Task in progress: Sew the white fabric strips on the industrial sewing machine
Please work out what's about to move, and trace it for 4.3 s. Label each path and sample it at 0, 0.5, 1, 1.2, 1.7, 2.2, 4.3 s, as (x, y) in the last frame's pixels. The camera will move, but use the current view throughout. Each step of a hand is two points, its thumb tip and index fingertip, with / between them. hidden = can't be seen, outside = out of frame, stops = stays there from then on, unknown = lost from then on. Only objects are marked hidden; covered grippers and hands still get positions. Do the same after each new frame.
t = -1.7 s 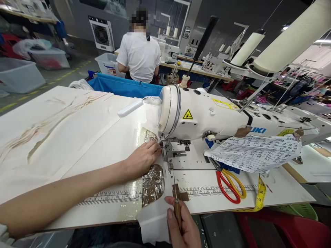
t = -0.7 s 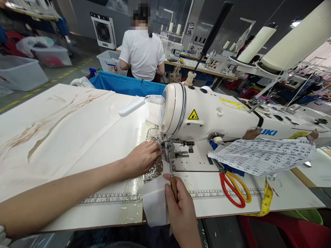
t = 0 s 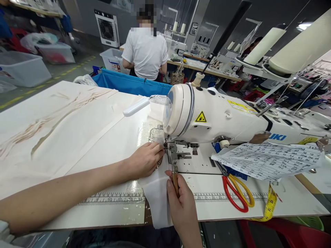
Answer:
wooden-handled awl: (175, 179) (171, 176) (173, 176) (172, 171) (171, 165) (171, 165) hidden
sheer white fabric piece: (158, 187) (158, 184) (160, 178) (160, 174) (159, 171) (159, 170) (161, 194)
left hand: (159, 159)/(164, 154) (164, 161)/(161, 158) (160, 148)/(161, 152) (162, 148)/(162, 152) (164, 147)/(163, 152) (163, 149)/(161, 151) (163, 166)/(167, 156)
right hand: (169, 178)/(164, 174) (165, 180)/(162, 171) (172, 181)/(171, 170) (175, 175)/(170, 166) (174, 171)/(169, 163) (174, 171)/(168, 162) unknown

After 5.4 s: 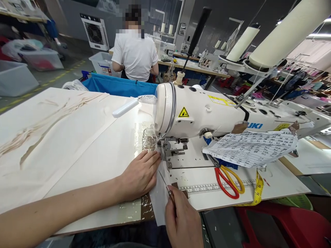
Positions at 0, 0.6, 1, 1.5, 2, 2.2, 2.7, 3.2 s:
wooden-handled awl: (169, 192) (165, 181) (164, 174) (165, 183) (181, 189) (181, 189) (182, 189) (177, 183)
sheer white fabric piece: (161, 185) (157, 178) (154, 172) (156, 172) (156, 160) (155, 157) (151, 146) (149, 137)
left hand: (157, 172)/(163, 160) (155, 166)/(162, 156) (152, 156)/(159, 150) (158, 168)/(160, 158) (157, 170)/(161, 158) (158, 171)/(161, 159) (158, 173)/(162, 159) (157, 168)/(160, 156)
right hand: (173, 199)/(165, 188) (170, 186)/(162, 180) (166, 180)/(159, 173) (165, 186)/(158, 184) (176, 190)/(172, 185) (176, 189)/(172, 185) (176, 189)/(173, 185) (177, 187)/(177, 179)

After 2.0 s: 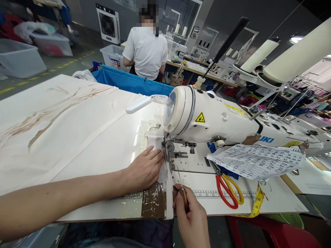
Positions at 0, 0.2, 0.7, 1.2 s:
wooden-handled awl: (183, 192) (183, 192) (184, 192) (180, 185)
sheer white fabric piece: (159, 160) (159, 157) (156, 145) (155, 136)
right hand: (179, 192)/(174, 187) (179, 191)/(174, 186) (179, 191)/(174, 186) (180, 189)/(179, 181)

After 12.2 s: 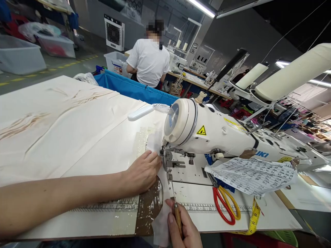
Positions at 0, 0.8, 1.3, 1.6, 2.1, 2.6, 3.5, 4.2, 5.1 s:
wooden-handled awl: hidden hidden hidden hidden (171, 198) (162, 200) (167, 174) (168, 174) hidden
sheer white fabric piece: (163, 196) (156, 194) (158, 191) (158, 188) (157, 181) (155, 175) (158, 165) (158, 164) (156, 194)
left hand: (158, 172)/(160, 165) (156, 170)/(161, 158) (158, 178)/(161, 166) (157, 178)/(162, 167) (157, 163)/(158, 162) (158, 156)/(158, 159) (162, 156)/(161, 158) (162, 154)/(156, 158) (151, 168)/(164, 164)

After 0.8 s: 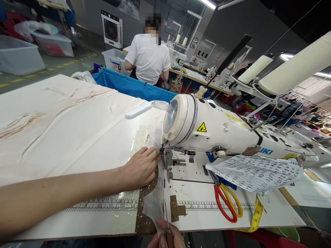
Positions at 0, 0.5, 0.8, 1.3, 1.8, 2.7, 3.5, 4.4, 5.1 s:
wooden-handled awl: hidden hidden hidden (171, 198) (162, 200) (167, 173) (168, 173) hidden hidden
sheer white fabric piece: (156, 193) (158, 190) (158, 187) (157, 180) (154, 174) (158, 164) (158, 163) (156, 193) (160, 203)
left hand: (156, 169)/(161, 157) (158, 177)/(161, 165) (157, 177)/(162, 165) (157, 161)/(158, 161) (158, 155)/(158, 157) (162, 155)/(161, 157) (162, 153)/(156, 156) (151, 167)/(164, 163) (151, 166)/(163, 163)

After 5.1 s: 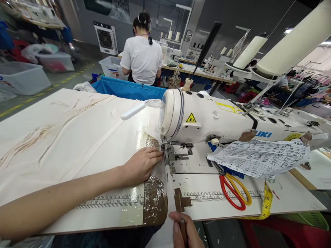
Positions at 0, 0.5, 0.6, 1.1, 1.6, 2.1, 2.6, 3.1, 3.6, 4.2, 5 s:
wooden-handled awl: hidden hidden hidden (180, 201) (177, 187) (174, 179) (172, 180) (171, 178) (170, 176) (171, 170) (170, 169)
sheer white fabric piece: (165, 196) (166, 203) (166, 205) (162, 205) (159, 195) (158, 190) (155, 188) (155, 186) (157, 179) (157, 171) (157, 172)
left hand: (153, 163)/(165, 159) (152, 163)/(164, 158) (154, 161)/(164, 157) (155, 159)/(164, 159) (156, 159)/(164, 160) (156, 162)/(163, 160) (156, 161)/(162, 155) (164, 158)/(161, 158) (158, 153)/(158, 155) (161, 150)/(159, 154) (162, 150)/(160, 154)

